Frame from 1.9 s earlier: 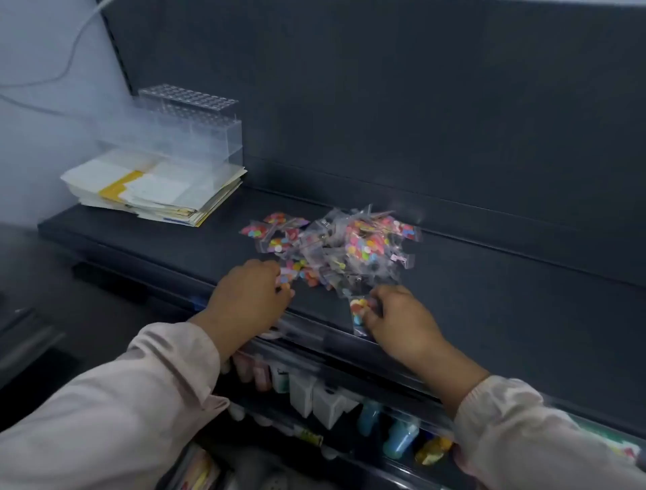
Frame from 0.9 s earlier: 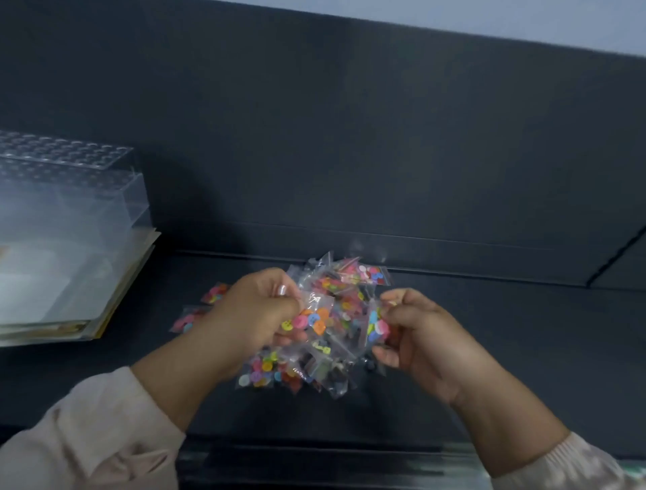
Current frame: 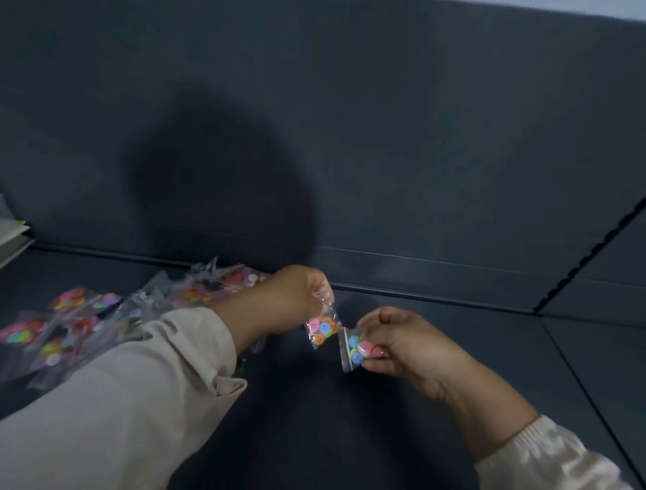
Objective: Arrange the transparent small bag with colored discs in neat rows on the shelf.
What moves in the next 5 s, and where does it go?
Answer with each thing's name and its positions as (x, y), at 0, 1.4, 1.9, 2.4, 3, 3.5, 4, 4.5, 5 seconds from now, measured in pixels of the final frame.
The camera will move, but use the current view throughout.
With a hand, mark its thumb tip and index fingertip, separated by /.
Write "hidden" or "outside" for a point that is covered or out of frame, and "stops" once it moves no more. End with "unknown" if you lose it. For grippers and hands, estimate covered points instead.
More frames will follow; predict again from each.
small clear bag of colored discs: (321, 326) (308, 297) (309, 298) hidden hidden hidden (303, 303) stops
small clear bag of colored discs: (360, 349) (338, 305) (341, 308) stops
small clear bag of mostly orange discs: hidden hidden hidden hidden (233, 306) (276, 301) (362, 357) (385, 331) (382, 309)
small clear bag of colored discs: hidden (263, 282) (263, 282) (247, 281) (253, 292) (304, 316) (405, 354) (426, 338) (418, 315)
left hand: (323, 307)/(333, 304) (331, 354)/(324, 295) (322, 347)/(317, 288) (203, 331)/(197, 316) (213, 317)/(233, 284) (270, 294)/(274, 290) (366, 352)/(362, 324) (407, 374)/(400, 327) (406, 352)/(397, 306)
right hand: (362, 338)/(354, 330) (334, 343)/(335, 293) (325, 340)/(330, 289) (256, 296)/(242, 270) (249, 291)/(241, 292) (305, 308)/(300, 299) (429, 379)/(401, 367) (429, 376)/(412, 331) (414, 346)/(410, 308)

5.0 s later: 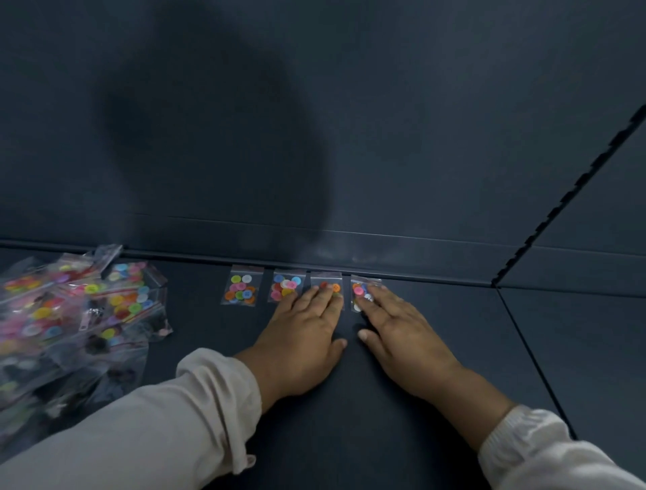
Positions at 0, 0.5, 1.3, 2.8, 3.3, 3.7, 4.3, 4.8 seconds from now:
small clear bag of colored discs: hidden hidden hidden (222, 360) (250, 342) (358, 346) (418, 327) (408, 299)
small clear bag of colored discs: hidden hidden (126, 308) (275, 361) (293, 362) (403, 357) (458, 321) (442, 299)
left hand: (347, 334)/(342, 284) (327, 325)/(320, 269) (21, 318)/(39, 288) (170, 356)/(200, 349) (231, 410)/(261, 337) (367, 403)/(382, 349) (440, 383)/(444, 323) (422, 338)/(426, 290)
right hand: (357, 327)/(356, 286) (337, 314)/(339, 273) (102, 313)/(100, 275) (270, 366)/(252, 363) (299, 407)/(287, 376) (406, 396)/(401, 368) (457, 357)/(448, 311) (446, 334)/(436, 295)

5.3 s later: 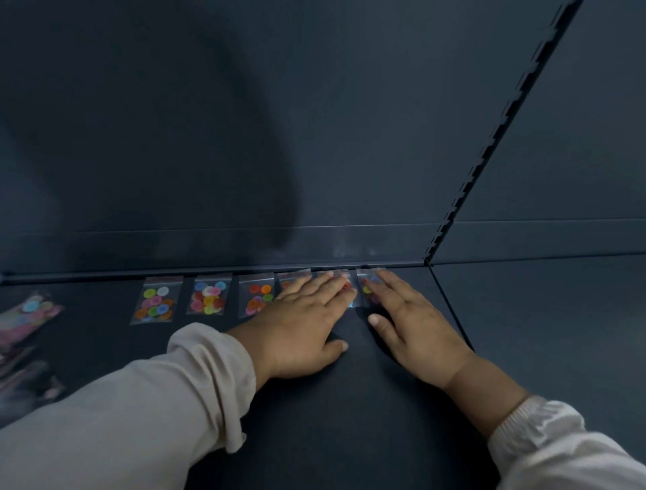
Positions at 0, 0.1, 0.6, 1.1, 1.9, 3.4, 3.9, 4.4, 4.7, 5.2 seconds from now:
small clear bag of mostly pink discs: hidden hidden hidden outside outside (105, 302) stops
small clear bag of colored discs: hidden hidden hidden (8, 328) (13, 320) (208, 290) (358, 284) (420, 286) (420, 285) (410, 280)
left hand: (351, 337)/(357, 277) (349, 336)/(354, 273) (111, 350)/(120, 275) outside outside (106, 327)/(121, 290) (259, 308)/(262, 256) (329, 322)/(323, 270) (333, 323)/(325, 271) (299, 327)/(291, 273)
right hand: (367, 315)/(365, 275) (361, 310)/(361, 272) (151, 331)/(154, 283) outside (7, 320)/(8, 323) (186, 283)/(190, 285) (354, 279)/(355, 289) (432, 279)/(428, 280) (434, 315)/(419, 288) (389, 306)/(406, 279)

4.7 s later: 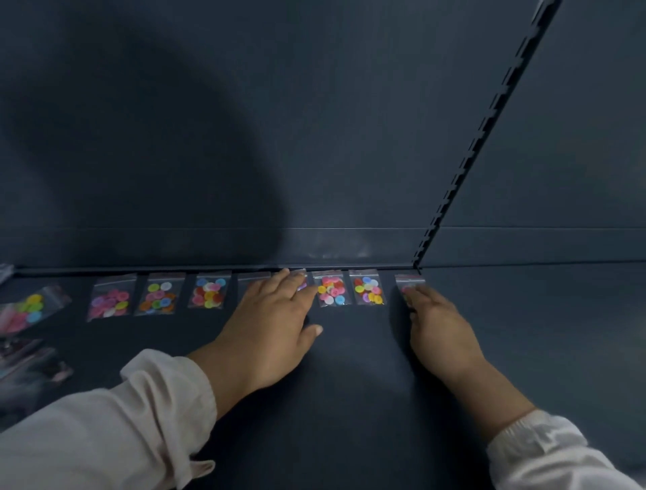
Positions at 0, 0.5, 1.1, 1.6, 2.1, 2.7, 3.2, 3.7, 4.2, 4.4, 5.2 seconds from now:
small clear bag of colored discs: hidden hidden hidden outside outside (20, 313) (64, 361) (78, 355) (53, 366) (59, 364) (69, 366)
small clear bag of colored discs: (28, 310) (28, 310) (28, 310) (28, 310) (28, 310) (26, 347) (85, 385) (126, 369) (138, 367) (129, 369) (121, 368)
small clear bag of metal clips: hidden hidden hidden hidden hidden hidden outside (63, 421) outside outside outside
left hand: (325, 316)/(319, 268) (294, 318)/(287, 270) (51, 354)/(47, 293) outside outside outside (10, 374)/(46, 333) (48, 449)/(82, 410) outside outside/(20, 381) (48, 453)/(79, 359)
right hand: (420, 313)/(407, 288) (379, 303)/(395, 279) (74, 344)/(110, 288) outside outside (7, 392)/(10, 374) (75, 424)/(81, 408) (97, 415)/(117, 376) (115, 410)/(125, 377) (103, 419)/(112, 373) (84, 434)/(115, 361)

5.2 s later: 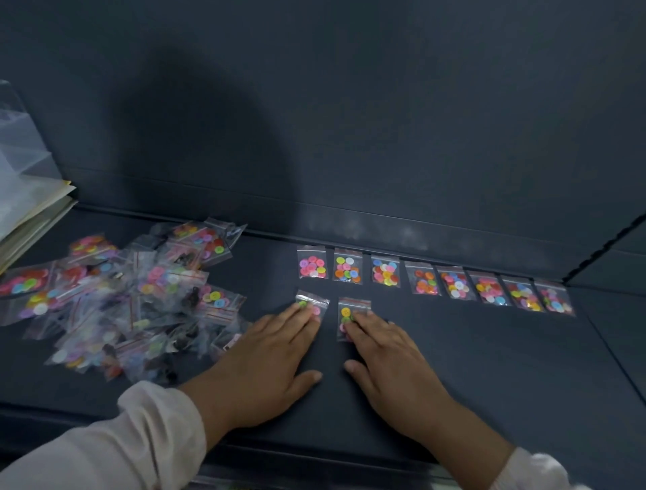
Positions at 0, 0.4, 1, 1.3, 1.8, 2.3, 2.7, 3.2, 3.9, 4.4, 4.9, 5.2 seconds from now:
small clear bag of colored discs: (352, 318) (355, 313) (352, 306) (343, 307) stops
small clear bag of colored discs: hidden hidden hidden hidden (176, 228) (176, 228) (178, 226) (192, 234) (223, 245) (401, 335) (417, 338) (411, 319)
small clear bag of colored discs: hidden hidden hidden hidden (208, 243) (208, 243) (208, 243) (213, 241) (281, 264) (440, 345) (443, 335) (446, 325)
left hand: (325, 367)/(323, 304) (334, 356)/(330, 295) (347, 350)/(325, 282) (331, 339)/(316, 276) (327, 353)/(322, 290) (299, 307)/(291, 253) (175, 229)/(173, 220) (186, 231)/(197, 228) (227, 239)/(225, 231) (401, 324)/(407, 312) (428, 385)/(430, 338) (450, 382)/(423, 320)
right hand: (349, 359)/(340, 312) (352, 352)/(344, 303) (341, 338)/(339, 296) (324, 322)/(326, 283) (327, 328)/(331, 288) (296, 304)/(300, 271) (223, 243)/(231, 241) (217, 249)/(215, 250) (283, 283)/(277, 264) (449, 333)/(438, 304) (451, 384)/(432, 341) (451, 364)/(439, 318)

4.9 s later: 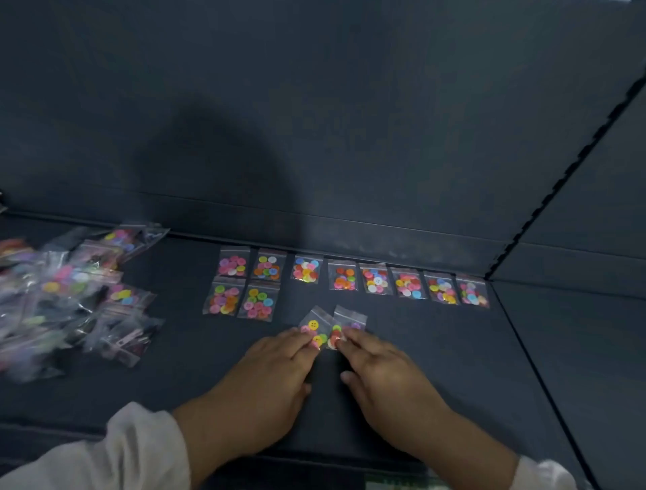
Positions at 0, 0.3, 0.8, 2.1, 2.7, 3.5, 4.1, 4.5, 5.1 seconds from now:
small clear bag of colored discs: (316, 329) (313, 311) (305, 304) (298, 302) stops
small clear bag of colored discs: (346, 326) (350, 317) (343, 309) (343, 307) (343, 307) (343, 307) hidden hidden hidden
small clear bag of colored discs: hidden hidden hidden hidden (86, 246) (89, 229) (114, 211) (227, 261) (377, 332)
small clear bags of colored discs: (121, 238) (121, 238) (121, 238) (121, 238) (120, 238) (139, 222) (179, 230) (281, 271) (439, 347)
left hand: (317, 374)/(327, 328) (334, 369)/(325, 312) (333, 369)/(318, 301) (118, 261)/(107, 222) (102, 243)/(89, 241) (77, 223)/(76, 217) (104, 214)/(102, 202) (226, 262)/(226, 255) (372, 329)/(380, 326)
right hand: (342, 373)/(333, 332) (345, 353)/(339, 309) (336, 347)/(333, 303) (151, 283)/(160, 252) (116, 223)/(143, 220) (132, 219)/(133, 210) (170, 229)/(173, 213) (275, 271)/(280, 253) (437, 347)/(441, 328)

